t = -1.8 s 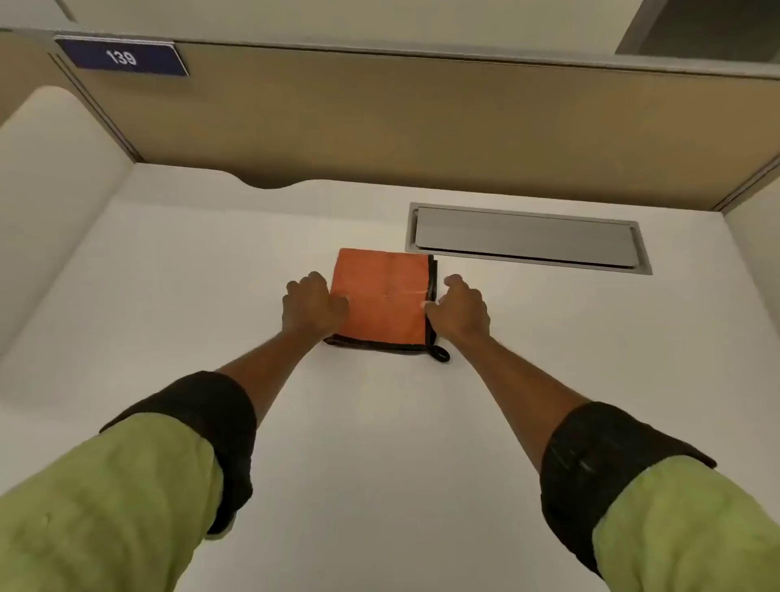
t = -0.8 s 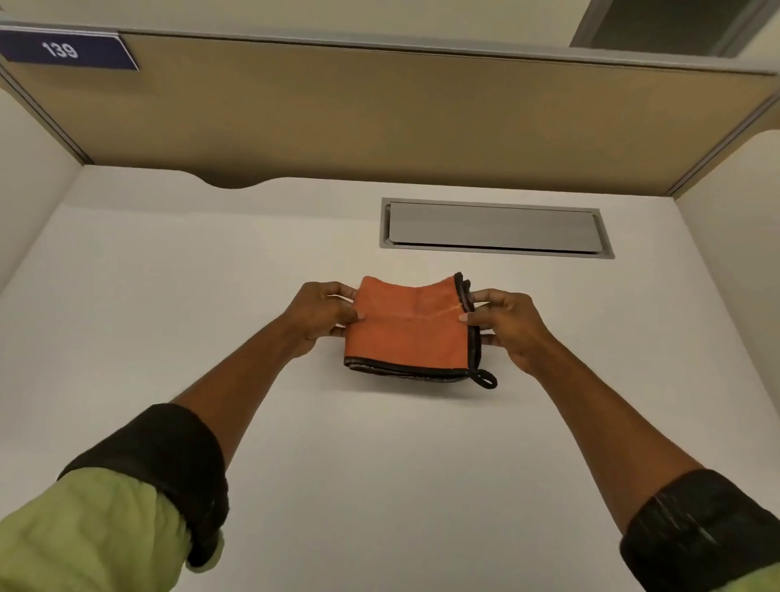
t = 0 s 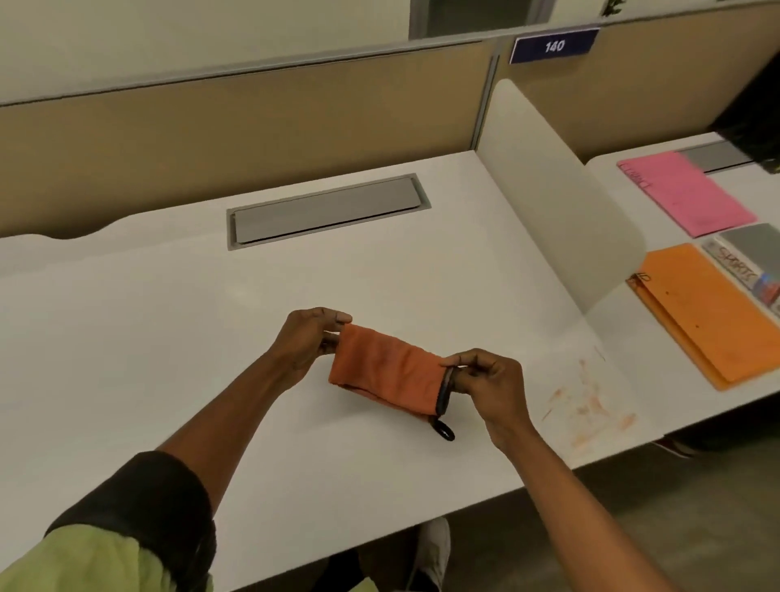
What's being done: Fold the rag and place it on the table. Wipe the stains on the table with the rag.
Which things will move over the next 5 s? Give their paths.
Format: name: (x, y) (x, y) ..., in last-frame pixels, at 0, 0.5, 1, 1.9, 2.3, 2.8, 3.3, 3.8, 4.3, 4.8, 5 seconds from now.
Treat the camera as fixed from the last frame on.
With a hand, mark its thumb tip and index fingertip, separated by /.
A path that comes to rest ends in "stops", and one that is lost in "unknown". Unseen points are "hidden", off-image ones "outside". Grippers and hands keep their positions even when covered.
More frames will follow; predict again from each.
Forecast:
orange rag with black trim: (390, 372) (480, 428) (495, 428) (506, 417) (505, 452) (504, 439) (531, 411) (526, 367) (521, 386) (498, 434) (548, 368)
left hand: (341, 329)/(350, 326) (469, 379)/(474, 359) (442, 396)/(430, 362) (437, 420)/(430, 376) (438, 419)/(430, 376) (436, 418)/(430, 375) (436, 418)/(430, 375) (433, 417)/(427, 376) (427, 413)/(425, 376) (437, 405)/(442, 372) (455, 390)/(455, 356)
right hand: (455, 384)/(445, 365) (528, 489)/(531, 465) (490, 453)/(492, 409) (474, 424)/(484, 376) (498, 479)/(481, 415) (487, 457)/(476, 399) (512, 428)/(514, 374) (513, 371)/(512, 328) (510, 383)/(507, 340) (487, 435)/(490, 382) (535, 368)/(543, 325)

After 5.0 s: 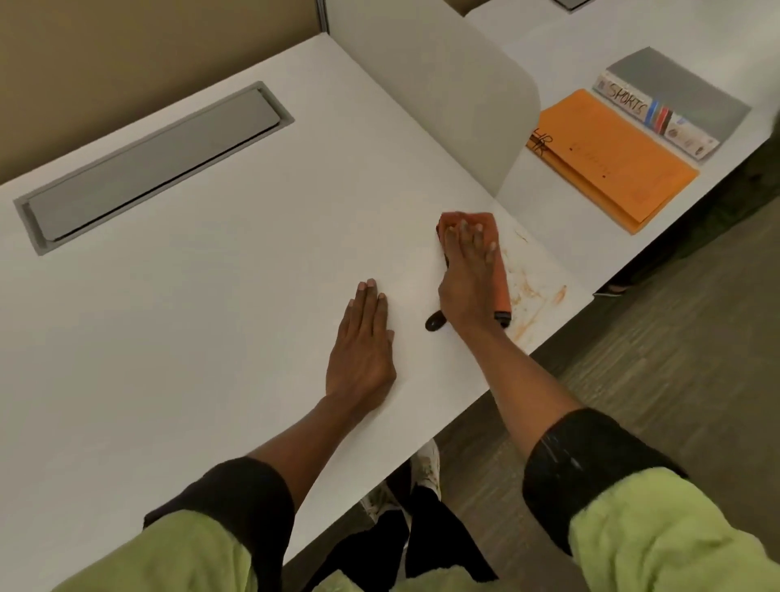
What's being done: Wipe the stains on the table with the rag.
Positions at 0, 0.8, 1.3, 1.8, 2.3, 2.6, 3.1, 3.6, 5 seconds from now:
orange rag with black trim: (475, 270) (492, 277) (505, 278) (497, 277) (474, 301) (497, 266) (507, 270) (504, 282) (539, 325)
right hand: (462, 274)/(459, 224) (457, 260)/(493, 233) (483, 265)/(509, 236) (474, 270)/(497, 232) (423, 318)/(463, 261) (454, 260)/(493, 223) (463, 266)/(504, 232) (456, 279)/(508, 248) (495, 332)/(532, 288)

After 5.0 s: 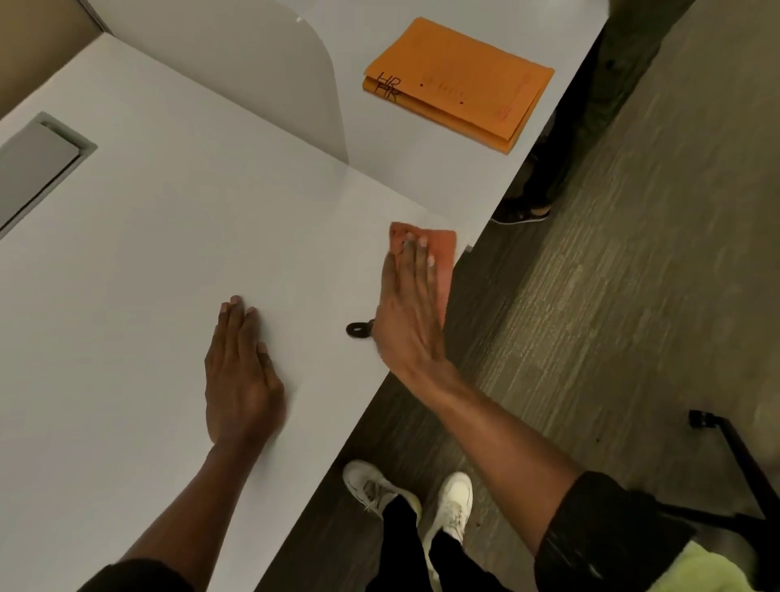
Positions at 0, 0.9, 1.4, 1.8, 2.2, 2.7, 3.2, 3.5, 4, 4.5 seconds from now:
orange rag with black trim: (417, 284) (432, 254) (424, 243) (425, 241) (374, 320) (378, 335) (403, 340) (383, 207) (402, 243) (390, 291)
left hand: (257, 343)/(247, 310) (305, 336)/(263, 322) (301, 339)/(262, 321) (296, 341)/(261, 322) (294, 338)/(262, 321) (295, 341)/(263, 320) stops
right hand: (377, 308)/(395, 248) (411, 277)/(403, 217) (402, 260)/(394, 203) (415, 250)/(393, 202) (377, 357)/(336, 313) (385, 375)/(339, 334) (410, 388)/(365, 338) (369, 221)/(340, 175) (392, 252)/(354, 213) (400, 306)/(350, 288)

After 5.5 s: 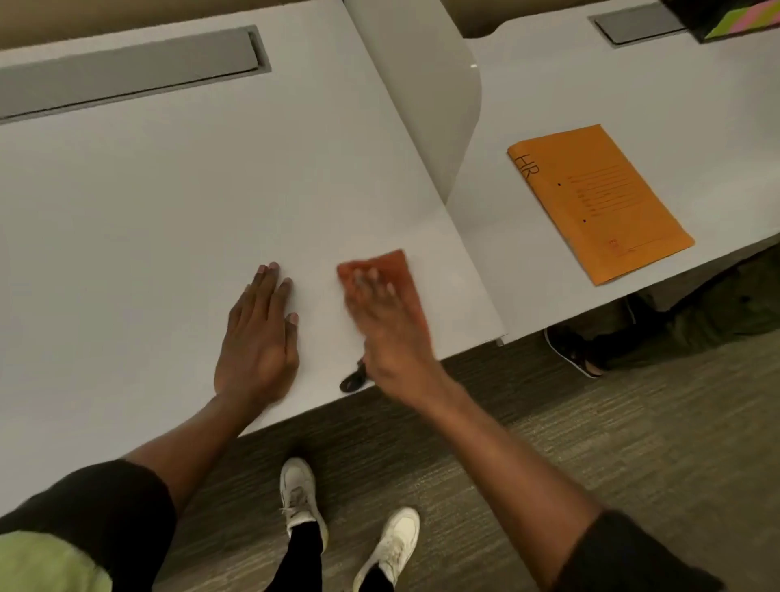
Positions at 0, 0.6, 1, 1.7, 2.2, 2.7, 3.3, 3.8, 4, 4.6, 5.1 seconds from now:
orange rag with black trim: (386, 314) (406, 265) (339, 351) (345, 412) (353, 410) (367, 415) (395, 399) (399, 395) (452, 366) (474, 358) (489, 350)
left hand: (292, 311)/(285, 277) (311, 316)/(283, 272) (299, 312)/(285, 277) (316, 323)/(284, 275) stops
right hand: (375, 335)/(355, 278) (392, 275)/(378, 220) (312, 383)/(298, 322) (316, 433)/(344, 388) (342, 422)/(392, 395) (363, 409)/(415, 392) (395, 386)/(438, 374) (399, 387)/(435, 373) (448, 366)/(480, 355) (471, 356)/(512, 345) (484, 350)/(529, 334)

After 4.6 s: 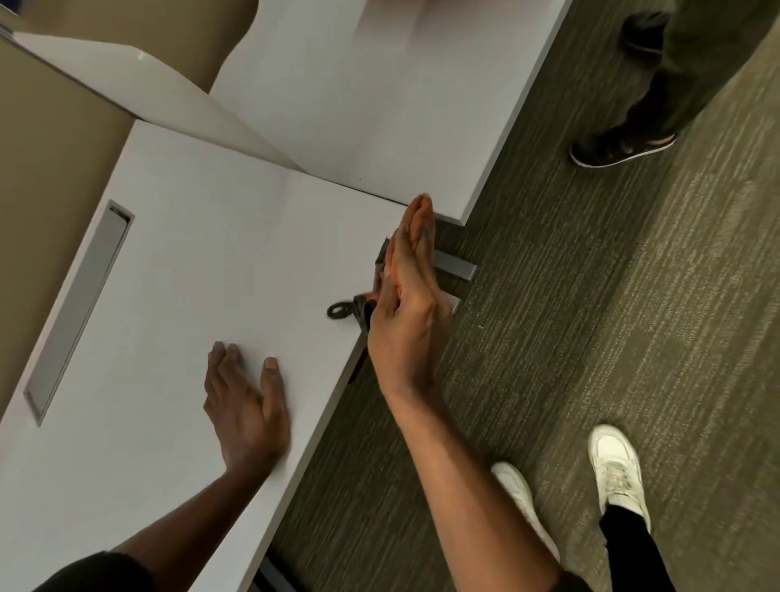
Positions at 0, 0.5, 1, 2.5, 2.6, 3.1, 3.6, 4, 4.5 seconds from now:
orange rag with black trim: (395, 266) (403, 245) (397, 255) (419, 311) (460, 269) (452, 204) (394, 200) (439, 196) (435, 194)
left hand: (268, 363)/(233, 346) (267, 364)/(233, 347) (267, 363)/(232, 346) (273, 337)/(238, 346) (304, 302)/(272, 316) (324, 227)/(299, 265) (329, 234)/(296, 269) (332, 235)/(296, 268) (325, 236)/(297, 267)
right hand: (393, 268)/(415, 220) (401, 250)/(421, 195) (395, 261)/(418, 206) (425, 310)/(408, 249) (476, 267)/(457, 209) (453, 214)/(413, 156) (376, 187)/(342, 164) (428, 219)/(385, 178) (420, 214)/(375, 173)

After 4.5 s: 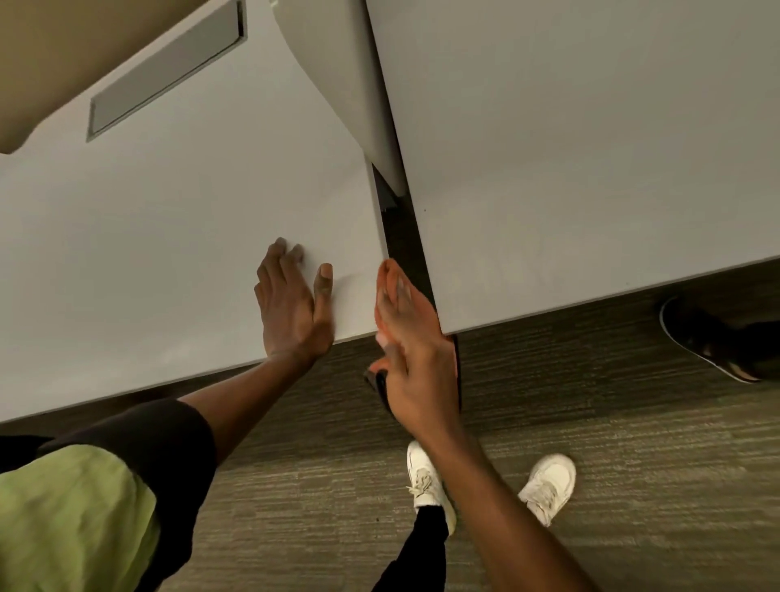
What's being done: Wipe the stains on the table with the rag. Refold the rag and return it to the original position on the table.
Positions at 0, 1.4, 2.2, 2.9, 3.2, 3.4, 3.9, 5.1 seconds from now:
orange rag with black trim: (408, 333) (379, 235) (390, 380) (197, 462) (64, 428) (39, 405) (30, 431) outside
left hand: (324, 265)/(299, 252) (319, 264)/(299, 250) (318, 267)/(298, 254) (193, 413)/(189, 367) (94, 411)/(79, 394) (69, 396)/(45, 382) (99, 436)/(83, 418) outside
right hand: (386, 332)/(384, 276) (371, 215)/(365, 173) (385, 389)/(359, 335) (186, 435)/(99, 395) (69, 462)/outside outside/(10, 353) outside (47, 151)/(40, 137)

